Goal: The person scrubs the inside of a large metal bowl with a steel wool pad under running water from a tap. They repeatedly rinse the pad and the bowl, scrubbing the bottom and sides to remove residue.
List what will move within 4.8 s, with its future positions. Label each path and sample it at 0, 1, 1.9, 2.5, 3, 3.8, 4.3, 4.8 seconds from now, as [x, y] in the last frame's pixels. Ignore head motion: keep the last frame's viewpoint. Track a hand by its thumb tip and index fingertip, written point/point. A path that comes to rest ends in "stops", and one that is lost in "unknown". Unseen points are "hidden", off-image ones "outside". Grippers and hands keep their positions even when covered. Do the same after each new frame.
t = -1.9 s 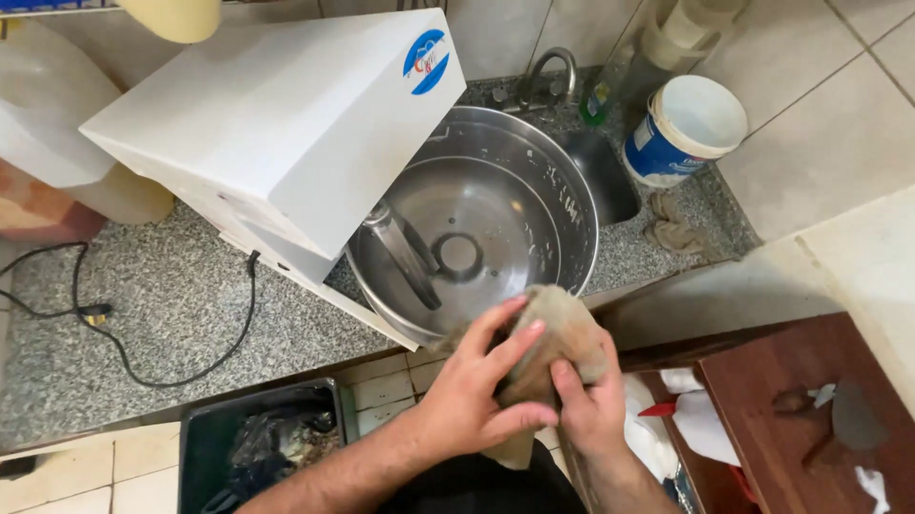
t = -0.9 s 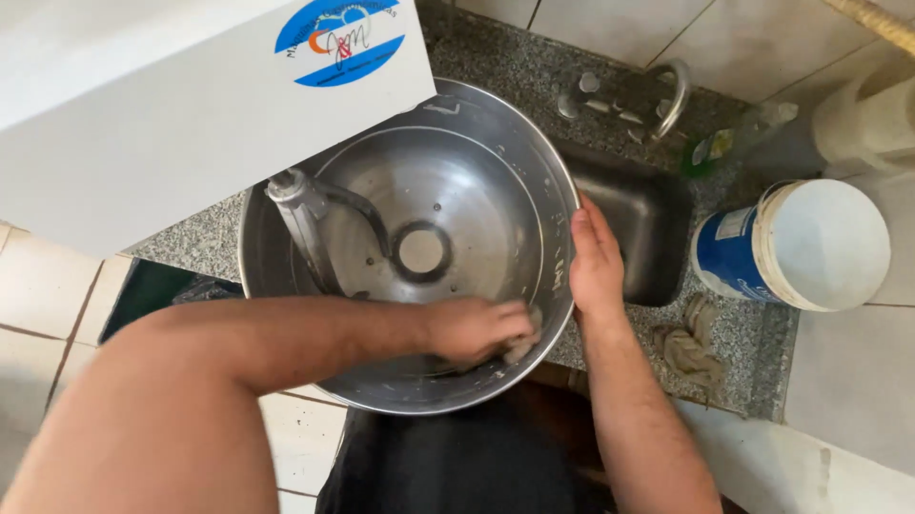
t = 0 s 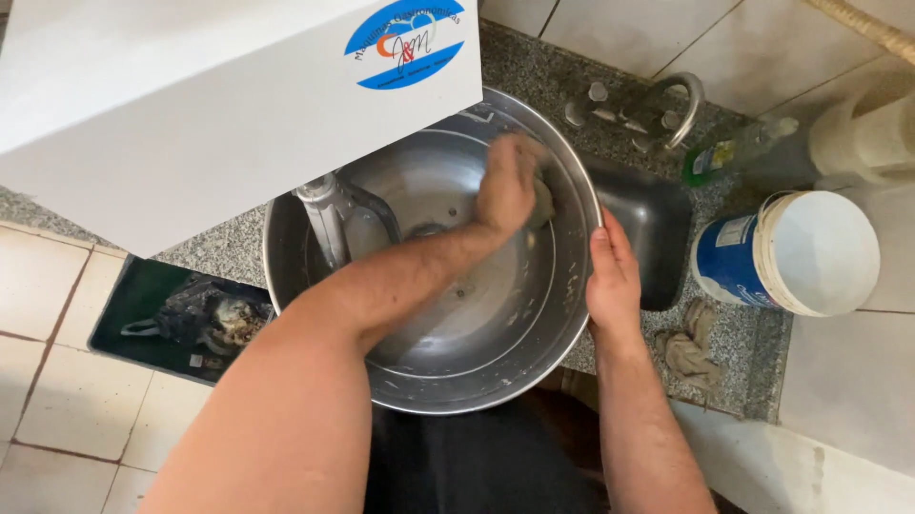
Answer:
beige cleaning cloth: [536, 200] [482, 173] [561, 239] [551, 256] [442, 158] [478, 172] [478, 296] [494, 238]
left hand: [530, 160]/[525, 148] [533, 169]/[536, 170] [566, 235]/[574, 218] [561, 262]/[565, 253] [420, 126]/[403, 123] [478, 155]/[484, 150] [507, 278]/[512, 276] [519, 258]/[515, 245]
right hand: [596, 231]/[591, 210] [564, 275]/[591, 218] [576, 261]/[609, 201] [562, 300]/[600, 235] [568, 304]/[597, 229] [575, 291]/[599, 218] [577, 283]/[600, 211] [580, 267]/[596, 197]

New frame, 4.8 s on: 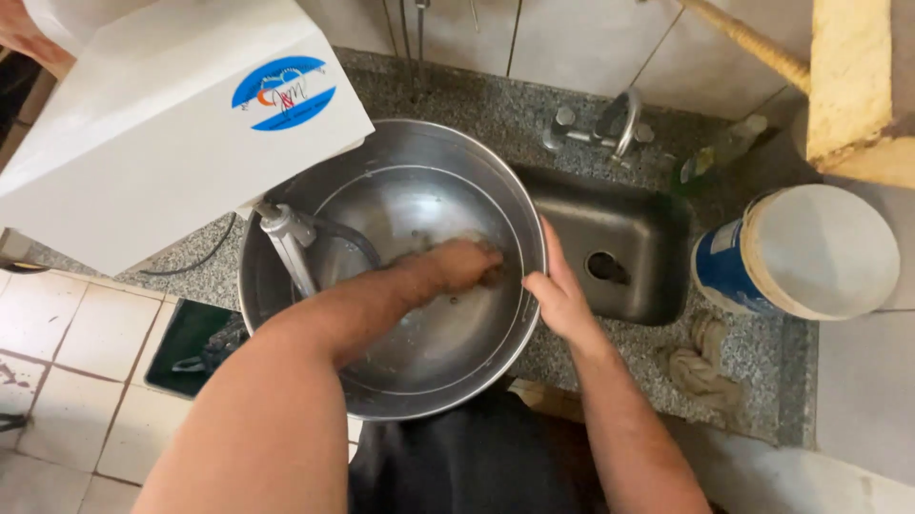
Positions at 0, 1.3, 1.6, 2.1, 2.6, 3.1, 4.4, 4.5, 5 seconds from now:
beige cleaning cloth: [475, 260] [449, 268] [438, 223] [449, 327] [418, 358] [432, 354] [469, 322] [478, 276] [494, 304]
left hand: [498, 277]/[497, 266] [488, 211]/[477, 236] [443, 205]/[432, 198] [485, 305]/[489, 300] [450, 369]/[440, 352] [467, 346]/[473, 346] [488, 299]/[489, 293] [478, 245]/[474, 241] [512, 288]/[519, 283]
right hand: [522, 275]/[535, 209] [550, 178]/[555, 166] [512, 309]/[552, 259] [527, 278]/[539, 217] [528, 269]/[536, 207] [529, 266]/[537, 207] [525, 255]/[534, 199] stops

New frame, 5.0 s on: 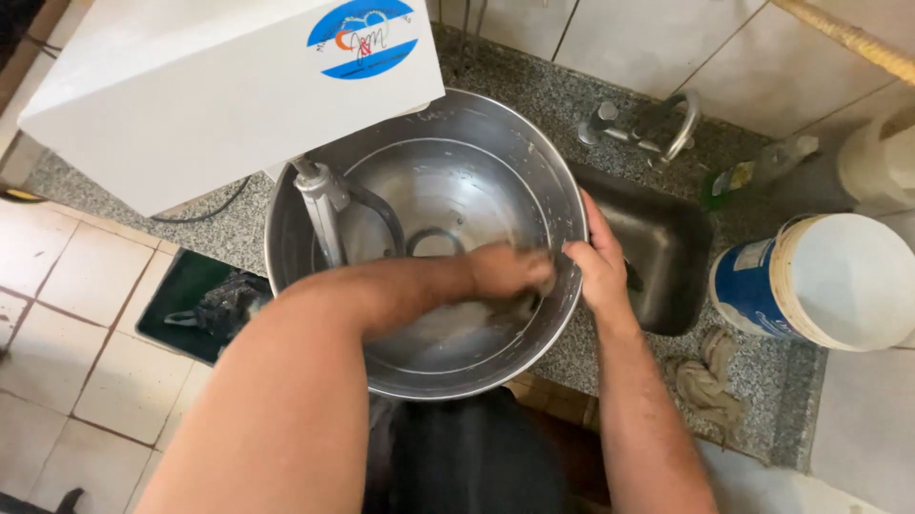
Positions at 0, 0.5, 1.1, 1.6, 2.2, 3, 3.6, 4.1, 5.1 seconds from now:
beige cleaning cloth: [518, 293] [496, 250] [463, 213] [447, 300] [500, 250] [706, 217] [584, 339] [589, 345] [589, 345]
left hand: [538, 279]/[545, 274] [515, 241]/[510, 231] [461, 204]/[455, 204] [464, 302]/[461, 296] [519, 235]/[517, 206] [363, 285]/[377, 270] [349, 285]/[349, 277] [307, 249]/[308, 255] [315, 290]/[318, 302]
right hand: [566, 246]/[579, 191] [564, 238]/[577, 192] [559, 271]/[595, 226] [566, 202]/[597, 155] [558, 189]/[573, 165] [711, 226]/[768, 199] [614, 328]/[636, 314] [656, 167]/[692, 145] [664, 156]/[679, 166]

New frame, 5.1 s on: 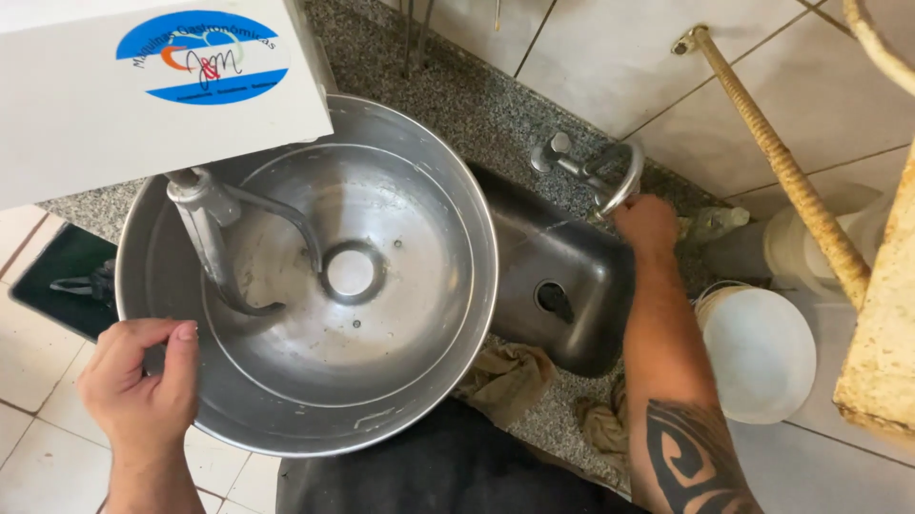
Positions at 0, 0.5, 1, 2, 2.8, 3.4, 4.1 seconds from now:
steel wool pad: [555, 300] [580, 281] [545, 283] [393, 154] [407, 156] [440, 185] [452, 200]
large steel mixer bowl: [310, 276] [310, 276] [310, 276] [346, 273] [339, 279] stops
metal tap knob: [633, 207] [630, 185] stops
left hand: [183, 323]/[185, 337] [185, 324]/[189, 338] [181, 327]/[182, 334] [403, 163]/[379, 146] [414, 175]/[405, 164] [434, 188]/[431, 171] [433, 184]/[433, 189]
right hand: [610, 207]/[623, 218] [572, 282]/[572, 276] [547, 287]/[552, 284] [491, 240]/[490, 196] [490, 260]/[486, 206] [491, 266]/[489, 213] [489, 260]/[491, 204]

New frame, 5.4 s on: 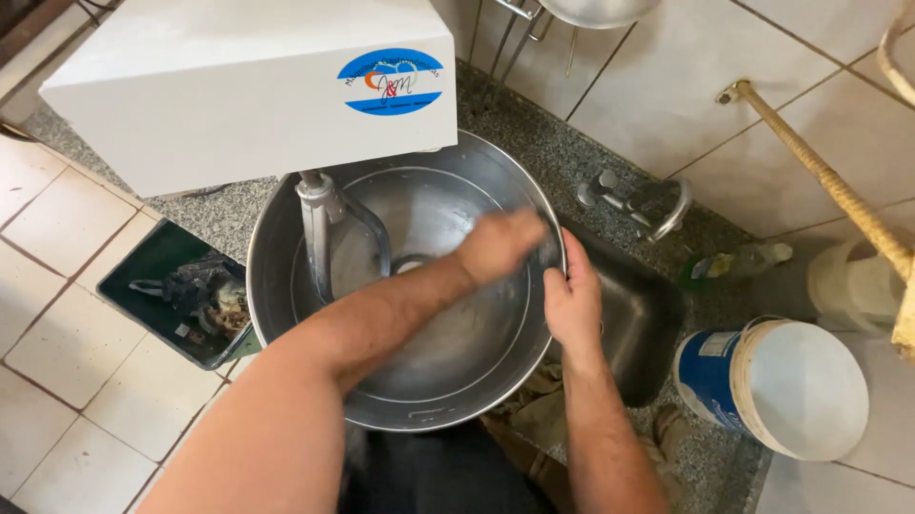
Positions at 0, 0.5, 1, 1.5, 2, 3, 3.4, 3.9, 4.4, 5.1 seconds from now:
steel wool pad: [543, 240] [489, 227] [463, 153] [474, 153] [471, 160] [518, 220] [524, 228] [527, 235] [517, 222] [484, 180]
left hand: [522, 219]/[517, 220] [480, 221]/[474, 211] [464, 166]/[454, 161] [480, 175]/[466, 161] [478, 180]/[468, 175] [505, 218]/[501, 214] [509, 223]/[509, 222] [520, 230]/[514, 232] [512, 218]/[507, 219] [476, 178]/[470, 179]
right hand: [553, 275]/[556, 229] [543, 296]/[567, 263] [543, 271]/[569, 232] [556, 275]/[571, 240] [565, 282]/[568, 250] [542, 284]/[569, 249] [537, 306]/[568, 251] [541, 310]/[568, 248] stops

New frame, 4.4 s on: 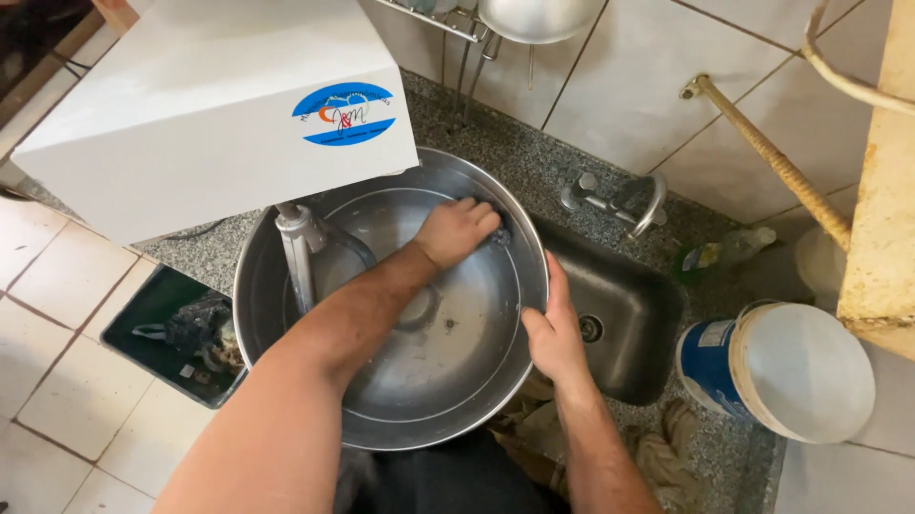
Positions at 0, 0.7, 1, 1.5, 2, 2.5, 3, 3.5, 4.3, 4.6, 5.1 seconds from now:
steel wool pad: [497, 228] [463, 191] [492, 229] [507, 264] [495, 257] [465, 230] [485, 243] [488, 253] [461, 234] [479, 353] [493, 331]
left hand: [492, 225]/[488, 227] [455, 190]/[449, 192] [472, 223]/[470, 225] [505, 257]/[499, 259] [487, 252]/[484, 252] [464, 226]/[454, 227] [474, 234]/[465, 233] [486, 247]/[475, 253] [460, 235]/[455, 238] [480, 340]/[488, 337] [495, 315]/[501, 313]
right hand: [527, 310]/[546, 247] [528, 314]/[545, 249] [527, 315]/[546, 252] [526, 315]/[547, 249] [527, 316]/[547, 250] [527, 316]/[546, 248] [528, 318]/[546, 247] [530, 317]/[548, 248] [529, 286]/[533, 220] stops

